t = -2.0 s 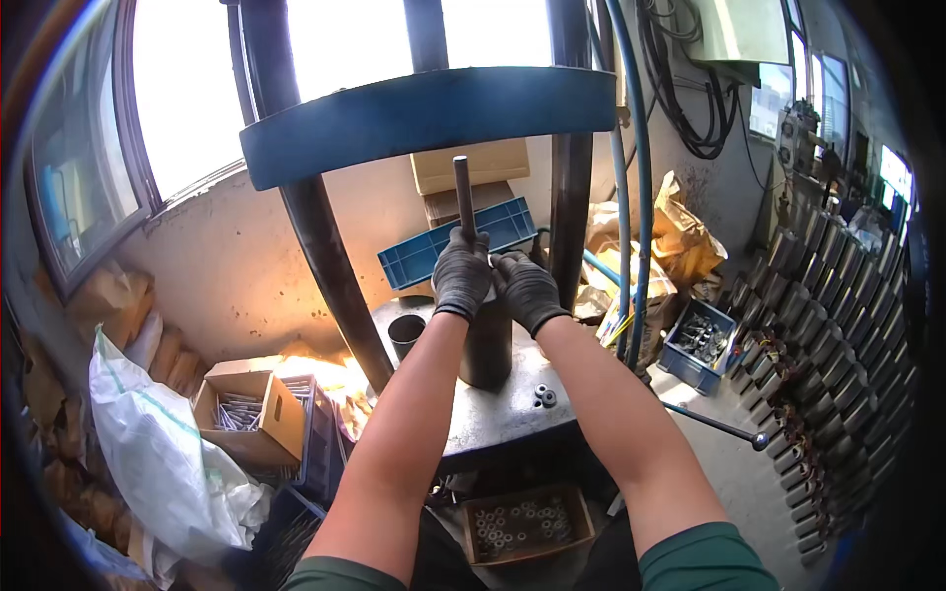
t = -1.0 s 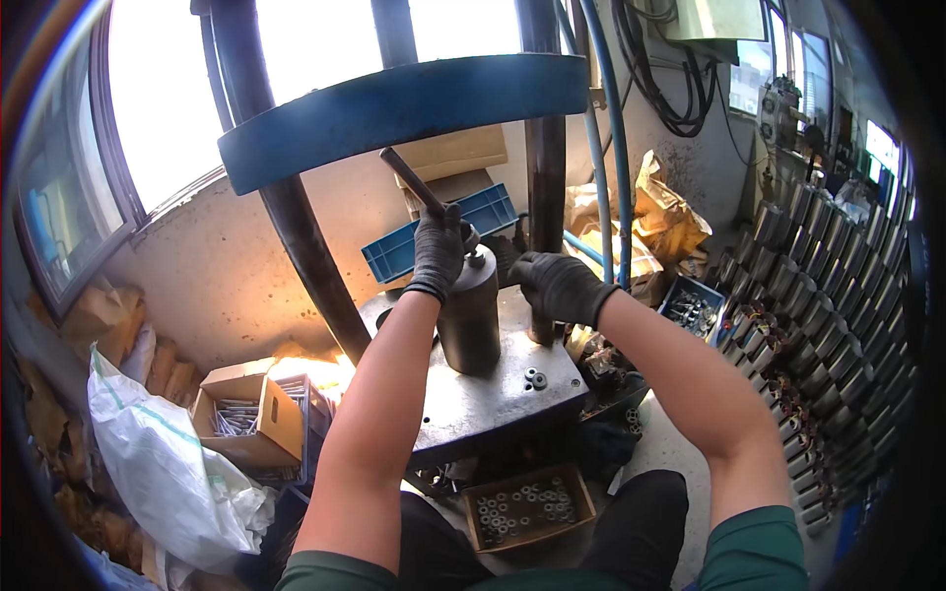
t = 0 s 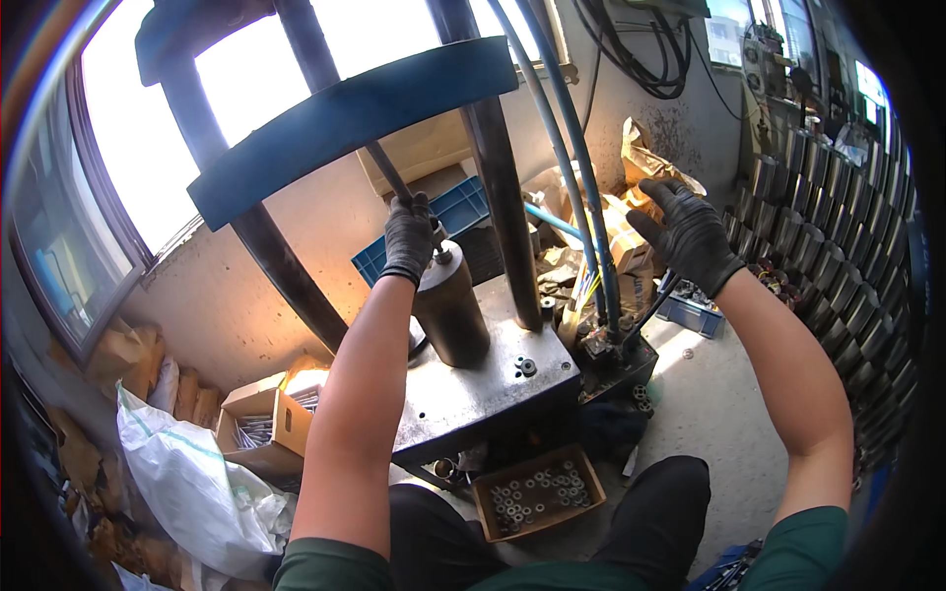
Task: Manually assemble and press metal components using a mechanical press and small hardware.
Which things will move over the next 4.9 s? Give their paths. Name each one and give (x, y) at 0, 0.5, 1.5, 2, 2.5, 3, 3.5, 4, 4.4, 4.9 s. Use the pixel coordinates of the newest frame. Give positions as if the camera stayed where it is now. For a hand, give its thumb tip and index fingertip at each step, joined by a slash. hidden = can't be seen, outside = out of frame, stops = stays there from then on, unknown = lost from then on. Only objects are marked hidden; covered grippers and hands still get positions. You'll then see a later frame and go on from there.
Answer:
steel pressing sleeve tube: (392, 177) (410, 166) (407, 170) (409, 171) (401, 168) (409, 171) (407, 171) (406, 173) (407, 170) (428, 167)
steel shaft with rotor assembly: (435, 232) (441, 233) (436, 237) (437, 234) (432, 235) (440, 235) (438, 233) (439, 234) (440, 231) (459, 229)
blue press lever with ball knob: (655, 303) (666, 343) (674, 381) (664, 324) (666, 375) (671, 376) (676, 382) (675, 380) (678, 384) (685, 372)
left hand: (418, 193)/(415, 201) (435, 189)/(433, 198) (428, 192)/(424, 200) (431, 191)/(426, 201) (424, 191)/(420, 201) (431, 192)/(427, 204) (430, 191)/(427, 203) (431, 194)/(427, 206) (429, 193)/(427, 203) (449, 189)/(447, 200)
right hand: (634, 216)/(647, 185) (691, 306)/(691, 271) (703, 431)/(696, 422) (683, 248)/(683, 229) (702, 424)/(691, 409) (700, 426)/(696, 416) (703, 437)/(699, 433) (703, 431)/(696, 425) (706, 440)/(699, 434) (724, 394)/(718, 385)

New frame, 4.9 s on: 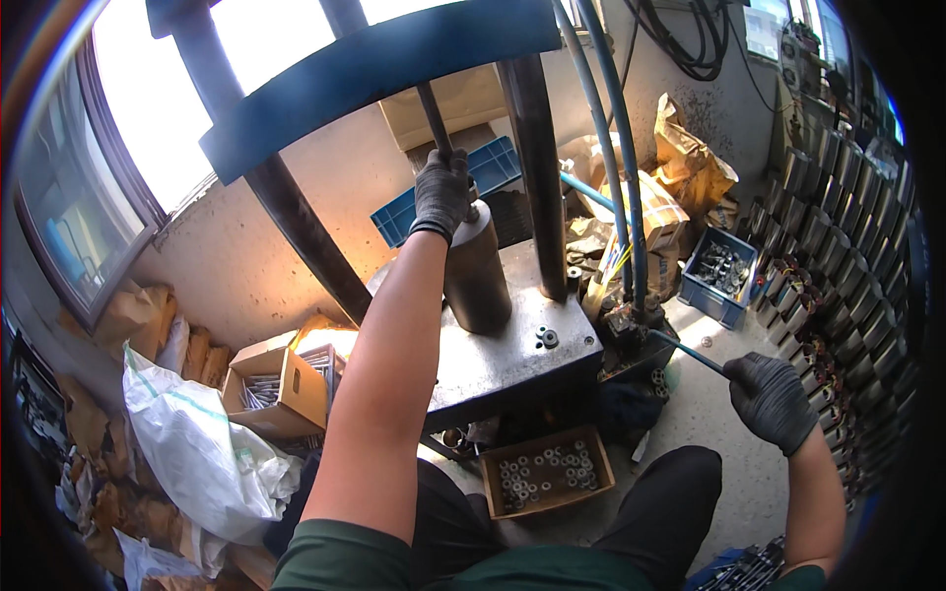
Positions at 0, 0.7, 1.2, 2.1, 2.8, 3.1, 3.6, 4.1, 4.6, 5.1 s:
steel pressing sleeve tube: (438, 126) (430, 142) (451, 345) (454, 361) stops
steel shaft with rotor assembly: (469, 192) (456, 206) (517, 414) (546, 438) (563, 423) (723, 440) hidden hidden hidden hidden
blue press lever with ball knob: (698, 356) (678, 282) (696, 330) (697, 346) stops
left hand: (460, 149)/(456, 161) (454, 174)/(449, 175) (479, 360)/(502, 375) (550, 448)/(549, 428) (535, 436)/(539, 416) (559, 438)/(573, 429) (576, 476)/(586, 470) (541, 488)/(552, 481) (548, 483)/(558, 475) (361, 466)/(360, 449)
right hand: (739, 382)/(733, 372) (664, 178)/(686, 166) (719, 302)/(727, 277) (567, 414)/(541, 428) (584, 374)/(570, 380) (751, 403)/(716, 406) unknown

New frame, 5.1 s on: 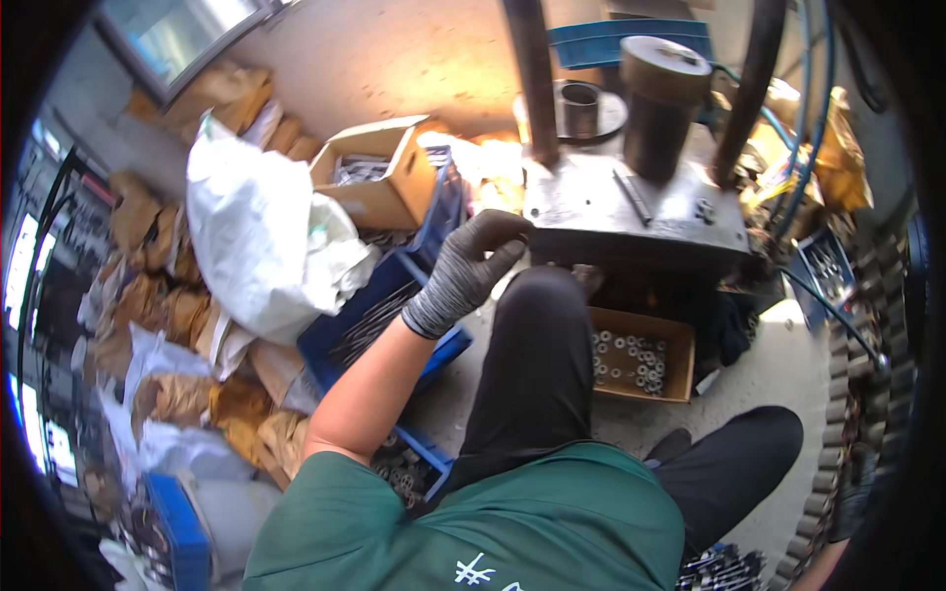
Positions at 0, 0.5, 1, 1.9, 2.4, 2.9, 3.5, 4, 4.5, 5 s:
round slotted metal rotor: hidden hidden hidden (328, 432) (333, 440) (377, 379) (690, 267) (703, 308) hidden hidden
dark blue wiping cloth: (723, 325) (723, 325) (723, 325) (723, 325) (723, 325) (732, 321) (760, 328) (759, 363) (692, 320) (699, 311)
left hand: (520, 246)/(526, 228) (318, 382)/(313, 370) (331, 454)/(333, 457) (340, 421)/(331, 415) (348, 435)/(342, 430) (387, 382)/(378, 376) (700, 271)/(694, 260) (708, 314)/(702, 307) (709, 327)/(704, 303) (717, 331)/(721, 306)
right hand: (853, 464)/(862, 451) (771, 333)/(768, 327) (751, 355)/(742, 350) (739, 354)/(736, 352) (751, 352)/(747, 350) (696, 316)/(690, 305) (809, 321)/(802, 320) (804, 335)/(798, 329) (709, 307)/(719, 295) (722, 308)/(714, 304)

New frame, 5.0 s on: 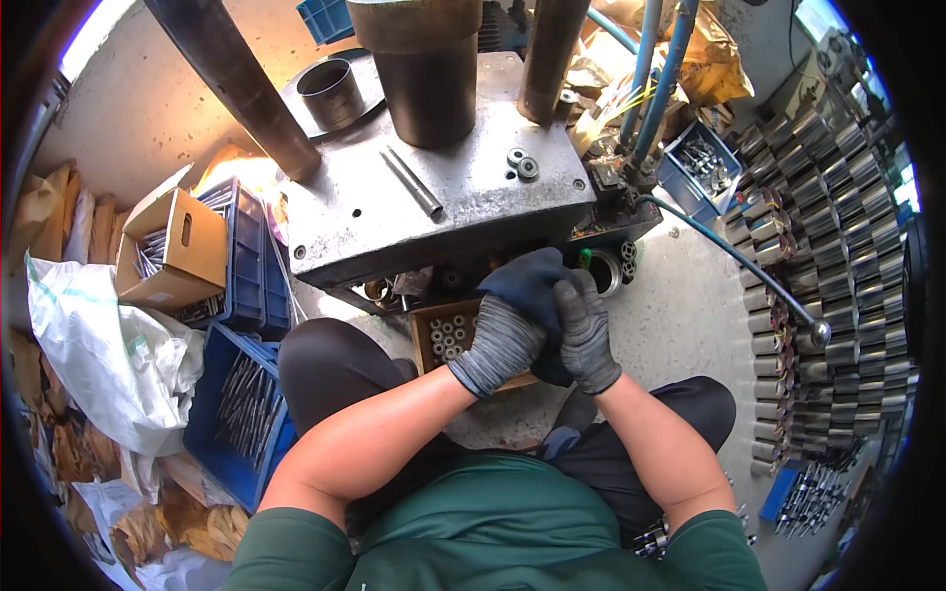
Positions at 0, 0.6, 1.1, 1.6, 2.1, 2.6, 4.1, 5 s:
round slotted metal rotor: hidden (535, 275) (536, 286) (545, 288) (555, 291) (533, 270) (551, 291) (542, 298)
dark blue wiping cloth: (532, 293) (605, 277) (556, 283) (561, 282) (590, 292) (591, 283) (580, 273) (579, 284)
left hand: (564, 305)/(562, 273) (550, 293)/(536, 261) (535, 302)/(537, 268) (549, 302)/(549, 273) (562, 309)/(557, 284) (535, 287)/(542, 268) (549, 306)/(537, 272) (543, 309)/(542, 277)
right hand: (559, 287)/(550, 276) (627, 245)/(620, 229) (566, 278)/(551, 265) (561, 291)/(552, 264) (592, 308)/(563, 274) (530, 325)/(539, 277) (579, 276)/(564, 242) (585, 296)/(555, 263)

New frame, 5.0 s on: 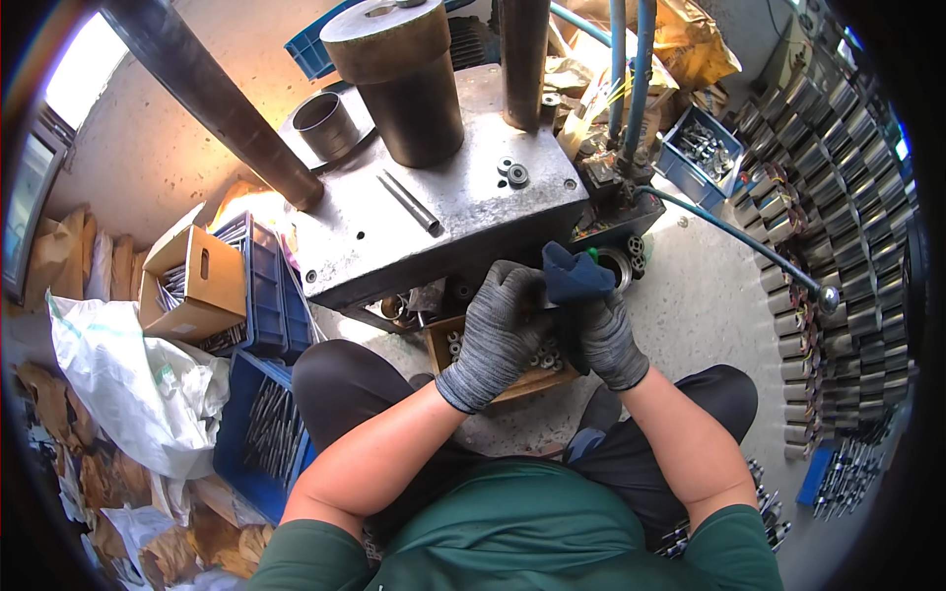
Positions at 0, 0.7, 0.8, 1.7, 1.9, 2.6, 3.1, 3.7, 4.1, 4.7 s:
round slotted metal rotor: (544, 300) (542, 270) (543, 274) (559, 323) (560, 314) (582, 300) (579, 308) (577, 310) (578, 310) (585, 309)
dark blue wiping cloth: (575, 281) (552, 291) (564, 292) (598, 256) (570, 271) stops
left hand: (547, 310)/(542, 279) (557, 331)/(558, 305) (564, 330)/(571, 296) (554, 338)/(553, 308) (555, 329)/(549, 297) (550, 328)/(563, 295) (551, 328)/(559, 307) (550, 331)/(550, 317) (532, 300)/(530, 285) (490, 255)/(497, 242)
right hand: (583, 292)/(553, 263) (512, 306)/(533, 232) (524, 299)/(542, 245) (610, 267)/(624, 232) (600, 266)/(607, 236) (566, 332)/(596, 236) (564, 339)/(583, 252) (566, 339)/(581, 255) (572, 335)/(580, 253) (574, 337)/(589, 253)

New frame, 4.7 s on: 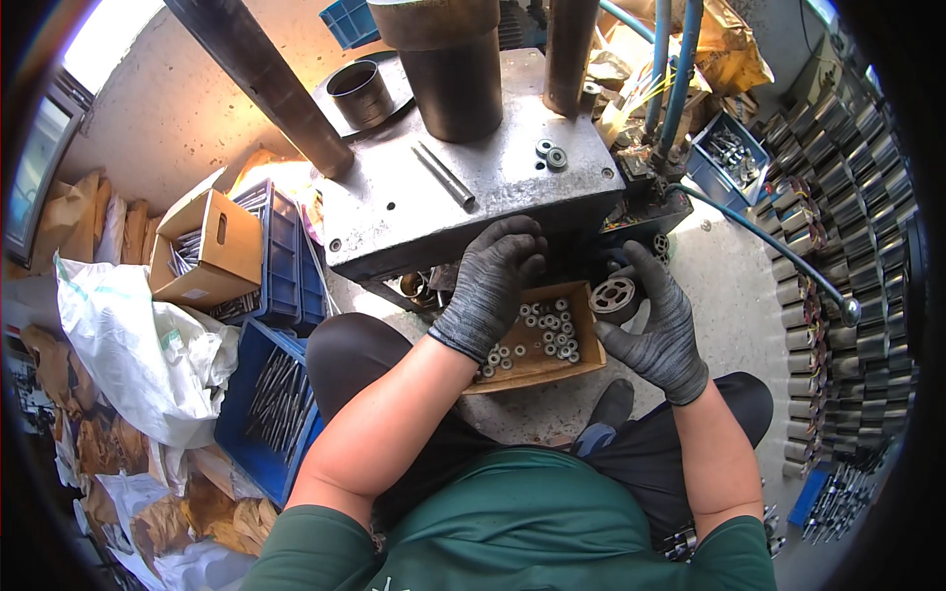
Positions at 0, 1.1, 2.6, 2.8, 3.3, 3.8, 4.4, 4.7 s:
round slotted metal rotor: (616, 298) (618, 300) (520, 46) outside outside outside outside outside
left hand: (524, 236)/(532, 224) (551, 254)/(544, 223) (598, 289)/(598, 277) (618, 295)/(614, 286) (609, 307)/(607, 295) (616, 307)/(609, 301) (557, 316)/(568, 284) (556, 310)/(559, 283)
right hand: (602, 327)/(625, 242) (603, 333)/(644, 247) (532, 88)/(518, 30) (445, 10)/outside outside outside (577, 162)/(587, 145) (583, 161)/(592, 146)

